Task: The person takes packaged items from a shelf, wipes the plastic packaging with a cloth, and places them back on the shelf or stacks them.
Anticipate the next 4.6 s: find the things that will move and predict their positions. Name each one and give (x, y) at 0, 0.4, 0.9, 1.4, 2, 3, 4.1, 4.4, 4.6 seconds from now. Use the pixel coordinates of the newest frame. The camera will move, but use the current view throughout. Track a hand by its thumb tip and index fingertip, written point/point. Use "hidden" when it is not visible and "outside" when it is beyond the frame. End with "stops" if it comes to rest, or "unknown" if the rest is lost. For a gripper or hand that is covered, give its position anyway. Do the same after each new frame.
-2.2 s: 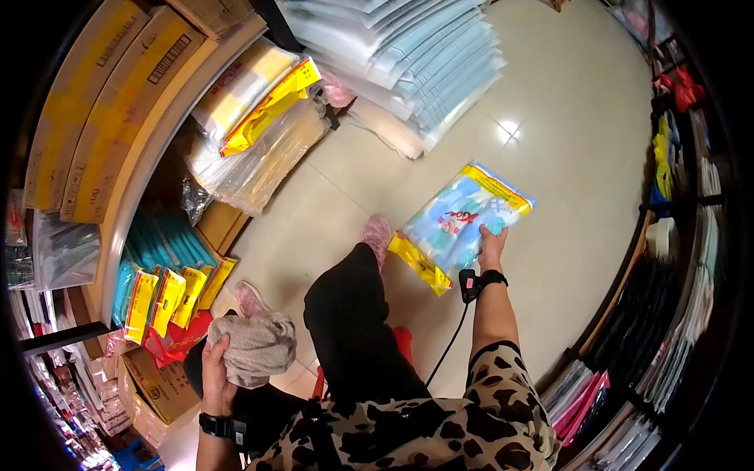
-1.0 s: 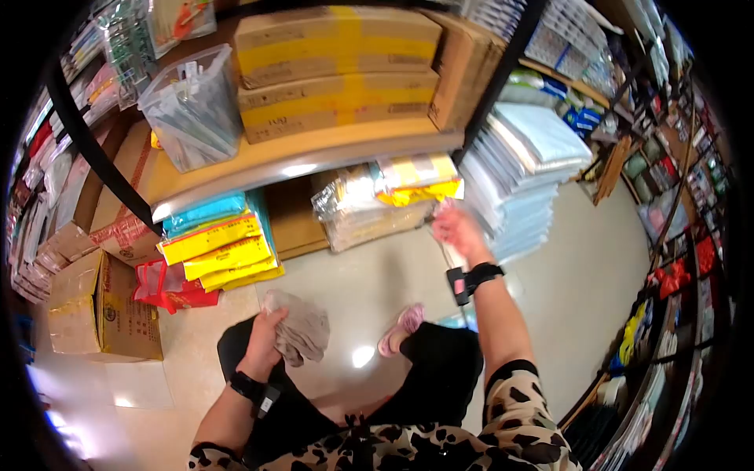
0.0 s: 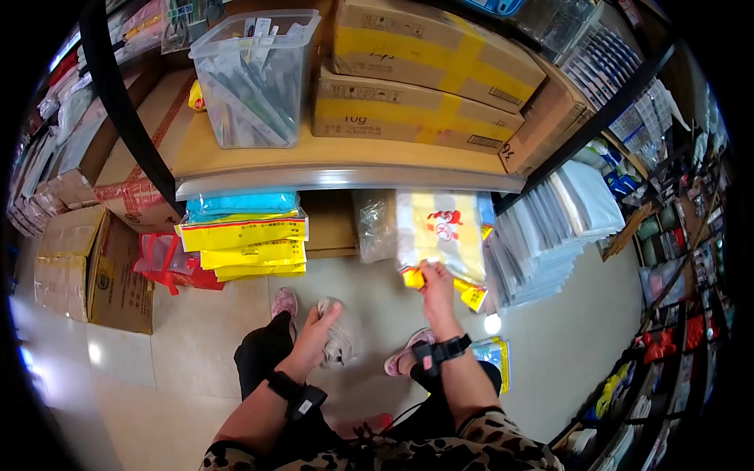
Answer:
beige cleaning cloth: (336, 336) hidden hidden hidden hidden (475, 421) (515, 439) (493, 425) (486, 413)
yellow checked towel pack: (441, 239) (396, 309) (426, 366) (496, 412) (496, 421) (451, 395) (457, 402) (443, 407) (425, 398)
left hand: (334, 307)/(338, 306) (360, 321)/(375, 319) (394, 389)/(404, 366) (446, 441)/(456, 408) (461, 430)/(469, 408) (436, 396)/(441, 377) (427, 409)/(428, 389) (402, 413)/(405, 393) (383, 403)/(387, 378)
right hand: (425, 263)/(424, 268) (369, 367)/(377, 374) (405, 378)/(393, 368) (466, 422)/(461, 408) (539, 423)/(543, 414) (486, 387)/(493, 371) (471, 434)/(491, 415) (466, 407)/(477, 386) (495, 391)/(504, 374)

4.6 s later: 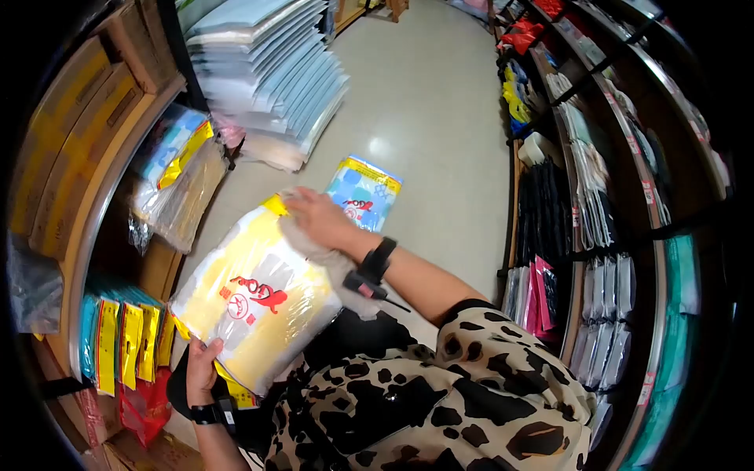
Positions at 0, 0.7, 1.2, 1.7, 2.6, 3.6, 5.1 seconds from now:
beige cleaning cloth: (320, 247) (346, 224) (358, 267) (375, 281) (222, 311) (239, 182) (312, 237)
yellow checked towel pack: (257, 297) (265, 290) (259, 287) (267, 284) (225, 275) (258, 296) (250, 300)
left hand: (220, 342)/(212, 319) (225, 336)/(207, 315) (222, 337)/(200, 320) (226, 332)/(202, 317) (201, 330)/(224, 303) (244, 359)/(241, 334) (230, 366)/(224, 340)
right hand: (296, 225)/(287, 204) (327, 206)/(324, 178) (335, 244)/(325, 224) (352, 263)/(343, 263) (263, 360)/(227, 342) (225, 153)/(230, 107) (320, 260)/(312, 239)

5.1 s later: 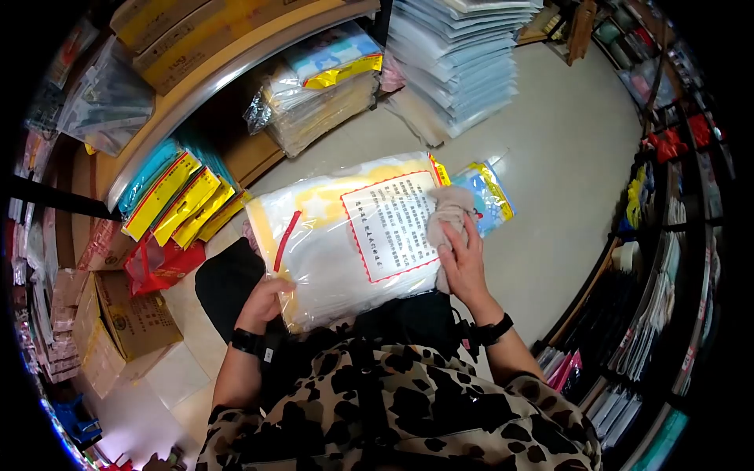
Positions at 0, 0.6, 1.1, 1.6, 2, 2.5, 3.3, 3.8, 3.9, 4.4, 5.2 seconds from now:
beige cleaning cloth: (450, 221) (467, 272) (365, 222) (301, 254) (316, 263) (320, 254) (252, 241) (239, 262) (241, 259) (245, 252) (238, 204)
yellow checked towel pack: (351, 239) (359, 239) (365, 238) (374, 217) (369, 213) (387, 208) (416, 181) (468, 212) (475, 206) (469, 210) (477, 199)
left hand: (291, 287)/(300, 260) (292, 291)/(297, 265) (292, 279)/(298, 250) (285, 284)/(293, 261) (296, 274)/(294, 246) (311, 264)/(297, 237) (231, 247)/(231, 224) (214, 260)/(220, 245) (218, 260)/(223, 244) (223, 250)/(228, 236) (226, 211)/(229, 193)
right hand: (444, 246)/(449, 223) (468, 246)/(461, 250) (383, 266)/(372, 248) (318, 307)/(292, 268) (393, 266)/(390, 222) (397, 276)/(378, 235) (479, 170)/(482, 147) (501, 194)/(493, 192) (509, 191)/(499, 189) (486, 219)/(483, 223) (342, 67)/(346, 74)

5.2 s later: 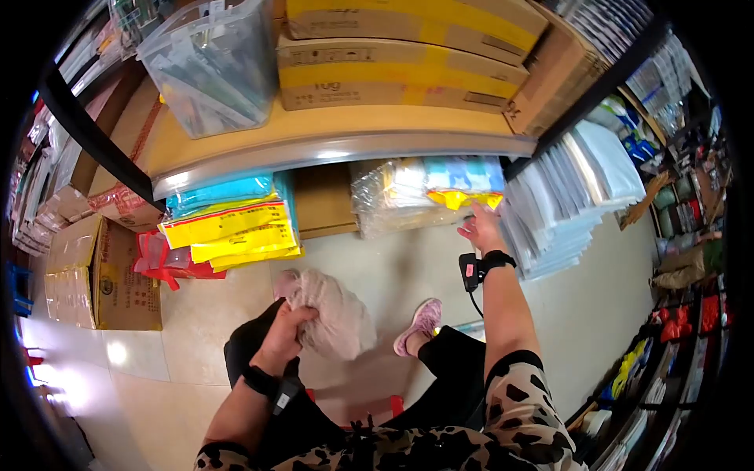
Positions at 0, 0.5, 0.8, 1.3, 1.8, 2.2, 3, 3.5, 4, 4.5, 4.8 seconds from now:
beige cleaning cloth: (330, 313) (325, 297) (338, 306) (345, 346) (353, 386) (361, 418) (268, 394) (324, 366) (264, 398) (331, 371) (343, 372)
blue patterned towel pack: (463, 181) (449, 189) (427, 218) (377, 334) (382, 367) (306, 373) (274, 395) (260, 397) (259, 413) (262, 404) (264, 407)
left hand: (314, 314)/(321, 292) (312, 298)/(308, 270) (331, 306)/(320, 270) (331, 315)/(350, 315) (315, 378)/(336, 361) (244, 390)/(259, 375) (235, 402)/(237, 368) (186, 388)/(184, 363) (247, 439)/(239, 421) (237, 433)/(234, 412) (241, 432)/(237, 410)
right hand: (476, 201)/(472, 207) (447, 210)/(444, 207) (420, 262)/(421, 248) (367, 366)/(367, 359) (403, 349)/(381, 342) (376, 352)/(360, 345) (264, 419)/(242, 402) (305, 341)/(311, 326) (268, 405)/(252, 378) (312, 349)/(306, 336) (332, 355)/(328, 346)

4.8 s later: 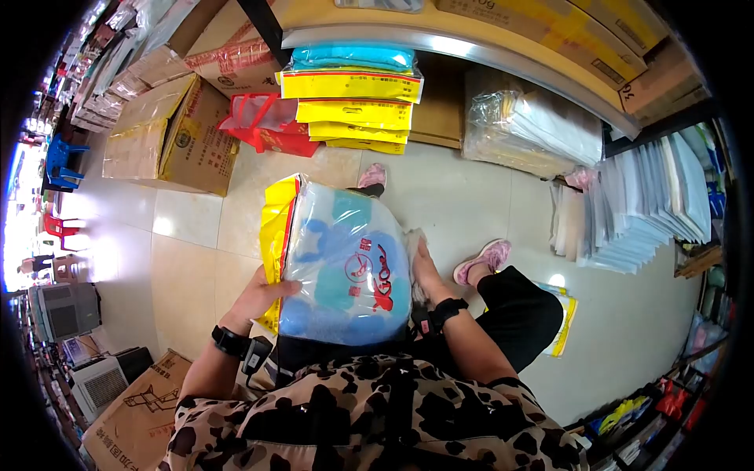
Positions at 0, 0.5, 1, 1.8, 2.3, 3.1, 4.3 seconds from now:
beige cleaning cloth: (415, 265) (456, 262) (487, 268) (403, 319) (303, 295) (287, 239) (459, 211)
blue patterned towel pack: (339, 261) (342, 230) (367, 233) (377, 195) (324, 231) (331, 267) (339, 247)
left hand: (299, 286)/(304, 261) (280, 255)/(278, 235) (290, 259)/(291, 239) (296, 275)/(339, 230) (265, 260)/(296, 250) (260, 293)/(268, 256) (262, 280)/(261, 262)
right hand: (413, 243)/(409, 235) (455, 240)/(438, 235) (498, 246)/(475, 232) (402, 361)/(375, 308) (298, 320)/(274, 280) (292, 281)/(282, 233) (461, 208)/(448, 201)

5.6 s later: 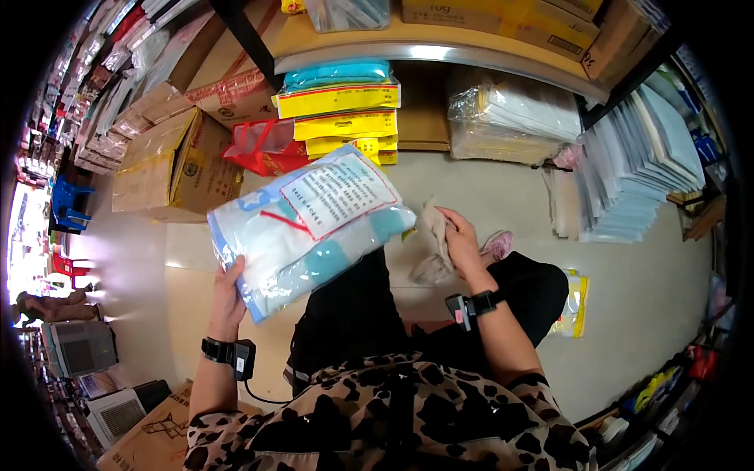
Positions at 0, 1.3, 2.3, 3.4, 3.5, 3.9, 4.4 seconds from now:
beige cleaning cloth: (435, 245) (473, 268) hidden (430, 247) (414, 239) (423, 242) (432, 247)
blue patterned towel pack: (309, 230) (486, 196) (526, 223) (592, 293) (591, 308) (567, 310) (551, 305)
left hand: (242, 258)/(244, 244) (468, 297)/(474, 239) (372, 203)/(376, 183) (433, 216)/(439, 200) (412, 207)/(419, 196) unknown
right hand: (441, 224)/(434, 211) (514, 217)/(503, 205) (624, 243)/(606, 214) (629, 311)/(629, 300) (621, 319)/(626, 311) (589, 323)/(595, 322) (547, 322)/(557, 319)

